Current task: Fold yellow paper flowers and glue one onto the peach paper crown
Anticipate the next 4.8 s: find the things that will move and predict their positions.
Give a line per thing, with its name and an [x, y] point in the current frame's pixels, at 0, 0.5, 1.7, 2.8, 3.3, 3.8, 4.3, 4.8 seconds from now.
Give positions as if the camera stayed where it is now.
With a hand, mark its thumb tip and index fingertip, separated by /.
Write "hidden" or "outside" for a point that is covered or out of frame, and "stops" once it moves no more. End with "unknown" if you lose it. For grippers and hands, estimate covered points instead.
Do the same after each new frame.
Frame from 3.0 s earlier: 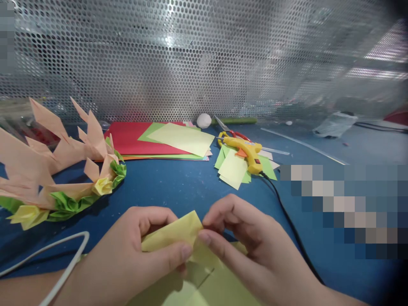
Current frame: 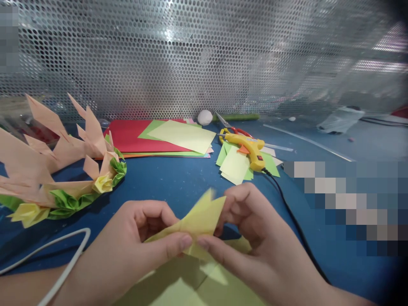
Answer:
folded yellow origami paper: [196, 223] [193, 228] [188, 246] [189, 255] [194, 251] [192, 242] [188, 235] [182, 229]
left hand: [191, 238]/[175, 250] [194, 247]/[188, 239] [192, 235]/[184, 251] [194, 229]/[188, 239] [193, 247]/[180, 259] [197, 262]/[186, 243] [186, 226]/[182, 195] [192, 251]/[187, 218]
right hand: [201, 233]/[219, 223] [215, 233]/[189, 246] [200, 246]/[192, 254] [196, 246]/[182, 212] [203, 242]/[190, 197] [208, 247]/[201, 264] [208, 237]/[196, 250] [199, 232]/[201, 243]

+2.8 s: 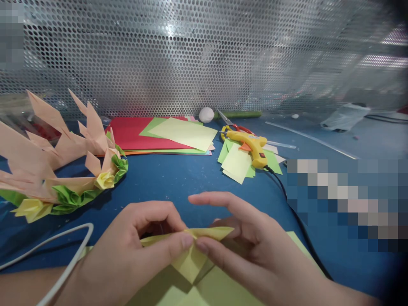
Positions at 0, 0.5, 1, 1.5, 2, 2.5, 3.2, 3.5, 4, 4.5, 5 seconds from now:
folded yellow origami paper: [191, 251] [196, 246] [194, 237] [190, 231] [184, 225] [190, 227] [190, 233] [192, 243] [184, 239] [186, 262] [188, 245]
left hand: [196, 224]/[190, 235] [195, 243]/[182, 254] [199, 257]/[188, 238] [188, 222]/[183, 191] [194, 246]/[189, 214] [193, 232]/[189, 239] [195, 241]/[191, 247] [195, 258]/[191, 261] [201, 246]/[176, 248] [203, 247]/[193, 247] [203, 215]/[195, 216]
right hand: [198, 241]/[184, 208] [205, 238]/[192, 193] [210, 242]/[203, 259] [210, 233]/[198, 246] [201, 228]/[203, 239] [207, 232]/[196, 220] [202, 231]/[197, 242] [199, 234]/[194, 249] [196, 236]/[203, 256] [199, 243]/[229, 275] [199, 236]/[218, 261]

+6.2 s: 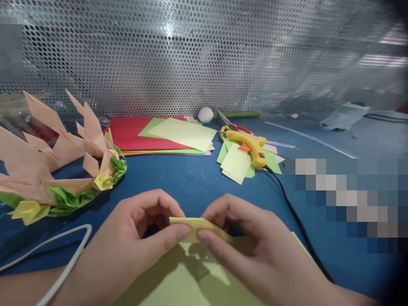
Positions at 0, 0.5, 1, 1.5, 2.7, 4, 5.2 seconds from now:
folded yellow origami paper: [194, 228] [196, 237] [191, 237] [186, 250] [192, 255] [190, 236] [184, 243]
left hand: [190, 227]/[184, 232] [196, 229]/[188, 236] [195, 223]/[195, 226] [195, 228]/[189, 241] [193, 242]/[190, 261] [191, 235]/[191, 244] [193, 239]/[187, 259]
right hand: [201, 228]/[203, 231] [216, 232]/[195, 233] [214, 236]/[187, 246] [192, 277]/[193, 274] [197, 247]/[218, 270] [194, 231]/[202, 254] [201, 241]/[193, 252]

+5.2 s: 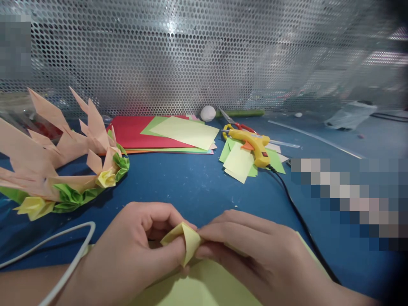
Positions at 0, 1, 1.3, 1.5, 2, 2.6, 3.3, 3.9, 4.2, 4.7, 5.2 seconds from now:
folded yellow origami paper: [187, 241] [199, 240] [202, 240] [202, 242] [195, 242] [193, 245] [199, 242] [199, 248] [200, 250] [201, 241] [187, 218]
left hand: [196, 237]/[189, 256] [198, 230]/[206, 258] [201, 237]/[195, 272] [201, 239]/[196, 278] [193, 220]/[192, 254] [194, 236]/[198, 256] [197, 248]/[212, 263] [201, 261]/[198, 275] [204, 250]/[197, 277] [197, 233]/[194, 258] [193, 219]/[186, 229]
right hand: [204, 239]/[196, 250] [208, 223]/[219, 254] [209, 225]/[222, 255] [208, 231]/[218, 255] [200, 237]/[197, 243] [201, 241]/[189, 244] [200, 234]/[204, 253] [203, 236]/[212, 267] [204, 235]/[214, 269] [199, 226]/[208, 249] [202, 231]/[195, 210]

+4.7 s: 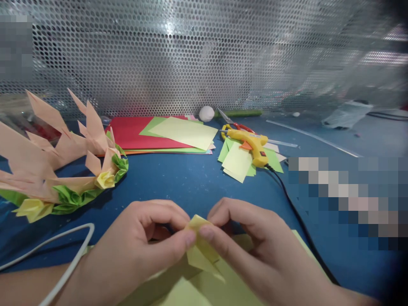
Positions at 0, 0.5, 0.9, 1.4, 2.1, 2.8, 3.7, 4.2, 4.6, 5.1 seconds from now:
folded yellow origami paper: [200, 241] [186, 218] [192, 220] [192, 215] [188, 218] [186, 226] [188, 233] [187, 233] [187, 225] [184, 231]
left hand: [196, 233]/[193, 258] [192, 219]/[185, 229] [196, 208]/[186, 234] [197, 212]/[185, 234] [193, 224]/[194, 209] [191, 240]/[204, 212] [194, 245]/[209, 214] [211, 239]/[209, 214] [200, 235]/[202, 232] [200, 249]/[204, 227]
right hand: [198, 226]/[207, 249] [201, 230]/[194, 210] [207, 223]/[196, 206] [209, 222]/[195, 212] [210, 220]/[192, 209] [204, 228]/[190, 221] [207, 231]/[203, 242] [206, 232]/[198, 239] [203, 231]/[199, 227] [195, 247]/[201, 246]

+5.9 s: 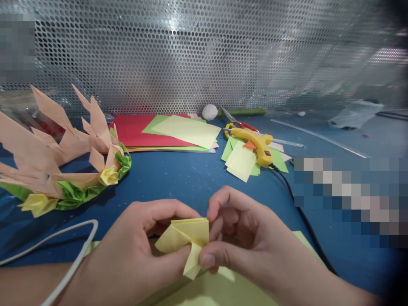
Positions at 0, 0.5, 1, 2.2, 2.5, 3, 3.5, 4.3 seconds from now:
folded yellow origami paper: [189, 240] [192, 226] [197, 228] [194, 223] [193, 220] [193, 221] [196, 221] [194, 214]
left hand: [204, 259]/[206, 251] [207, 250]/[207, 204] [203, 222]/[213, 214] [209, 232]/[210, 212] [206, 228]/[197, 236] [209, 243]/[196, 244] [204, 226]/[204, 241] [206, 218]/[192, 230]
right hand: [190, 262]/[210, 226] [192, 242]/[220, 216] [200, 238]/[228, 220] [198, 233]/[213, 219] [198, 230]/[206, 212] [198, 225]/[210, 246] [201, 224]/[214, 243] [200, 226]/[210, 241]

